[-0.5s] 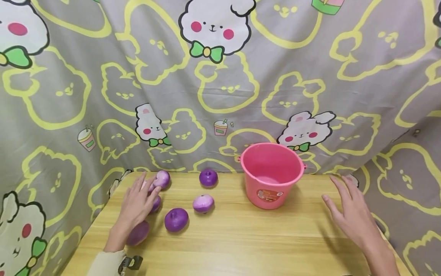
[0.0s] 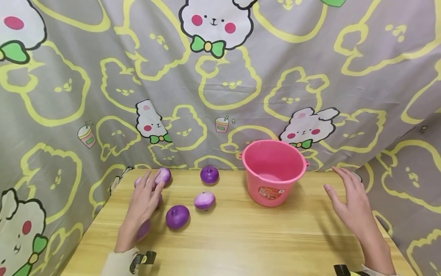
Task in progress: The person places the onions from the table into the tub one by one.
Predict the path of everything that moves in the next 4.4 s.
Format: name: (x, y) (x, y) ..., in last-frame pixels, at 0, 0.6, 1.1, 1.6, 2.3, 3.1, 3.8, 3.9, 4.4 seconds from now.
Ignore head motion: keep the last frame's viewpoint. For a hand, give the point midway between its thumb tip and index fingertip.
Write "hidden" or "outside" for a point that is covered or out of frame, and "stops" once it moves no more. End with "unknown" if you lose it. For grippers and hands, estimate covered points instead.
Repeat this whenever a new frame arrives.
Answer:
pink plastic bucket: (273, 172) (273, 172) (273, 172) (273, 172) (273, 172) (271, 172) (270, 175) (269, 176) (269, 181)
left hand: (160, 178) (162, 178) (175, 190) (181, 207) (184, 223) (183, 222) (182, 221) (182, 220) (178, 220)
right hand: (332, 177) (325, 172) (320, 174) (309, 176) (298, 183) (291, 186) (292, 188) (293, 191) (294, 196)

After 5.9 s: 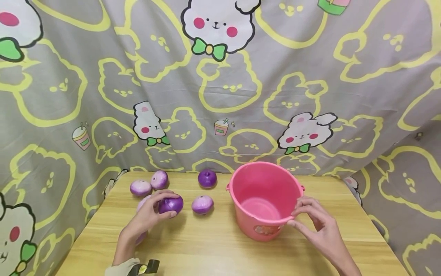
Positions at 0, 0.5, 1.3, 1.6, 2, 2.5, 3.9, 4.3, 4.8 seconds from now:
pink plastic bucket: (265, 200) (261, 203) (254, 214) (252, 217) (251, 220) (250, 220) stops
purple onion: (170, 205) (169, 197) (171, 197) (171, 197) (171, 197) (172, 196) (178, 189) (178, 185) (178, 181)
left hand: (176, 207) (173, 198) (175, 198) (175, 198) (175, 197) (176, 197) (182, 190) (181, 186) (181, 182)
right hand: (293, 221) (289, 229) (280, 244) (277, 249) (278, 251) (283, 246) (279, 244) stops

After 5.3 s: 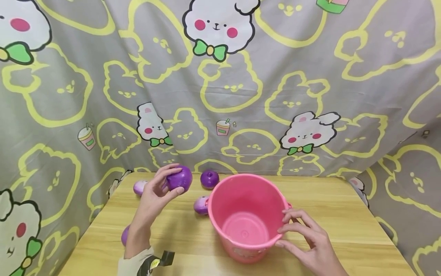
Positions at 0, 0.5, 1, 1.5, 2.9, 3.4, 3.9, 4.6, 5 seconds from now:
purple onion: (179, 179) (185, 179) (195, 179) (198, 180) (213, 185) (221, 190) (226, 194) (248, 233) (248, 233)
left hand: (181, 181) (185, 182) (194, 184) (198, 185) (213, 191) (221, 196) (228, 202) (230, 210) (226, 206)

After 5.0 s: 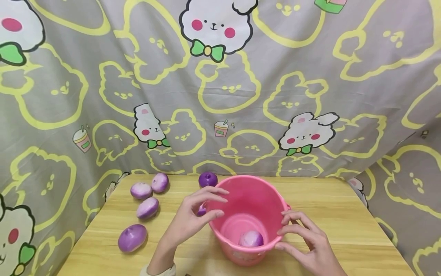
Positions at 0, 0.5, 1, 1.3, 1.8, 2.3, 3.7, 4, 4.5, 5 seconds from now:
left hand: (225, 209) (214, 197) (200, 188) (197, 186) (198, 188) (201, 194) (203, 204) stops

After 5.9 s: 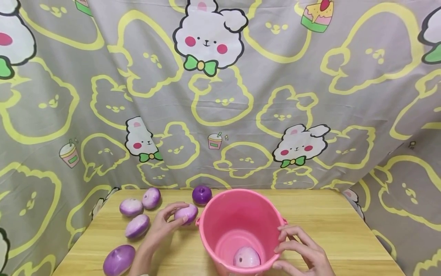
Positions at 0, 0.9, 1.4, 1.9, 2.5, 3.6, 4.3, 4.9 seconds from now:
pale purple and white onion: (186, 214) (180, 207) (178, 202) (178, 199) (177, 196) (177, 193) (185, 193) (189, 193)
left hand: (186, 213) (180, 207) (178, 203) (177, 201) (176, 200) (175, 200) (183, 200) (187, 200)

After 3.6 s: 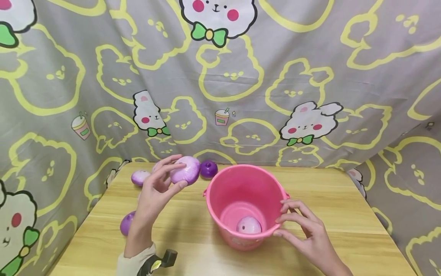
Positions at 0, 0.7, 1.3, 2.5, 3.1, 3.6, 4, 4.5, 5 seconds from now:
pale purple and white onion: (185, 170) (194, 171) (198, 169) (203, 175) (210, 178) (213, 180) (217, 182) (225, 198) (246, 211)
left hand: (184, 176) (191, 177) (195, 177) (201, 183) (209, 186) (212, 187) (216, 188) (220, 191) (215, 187)

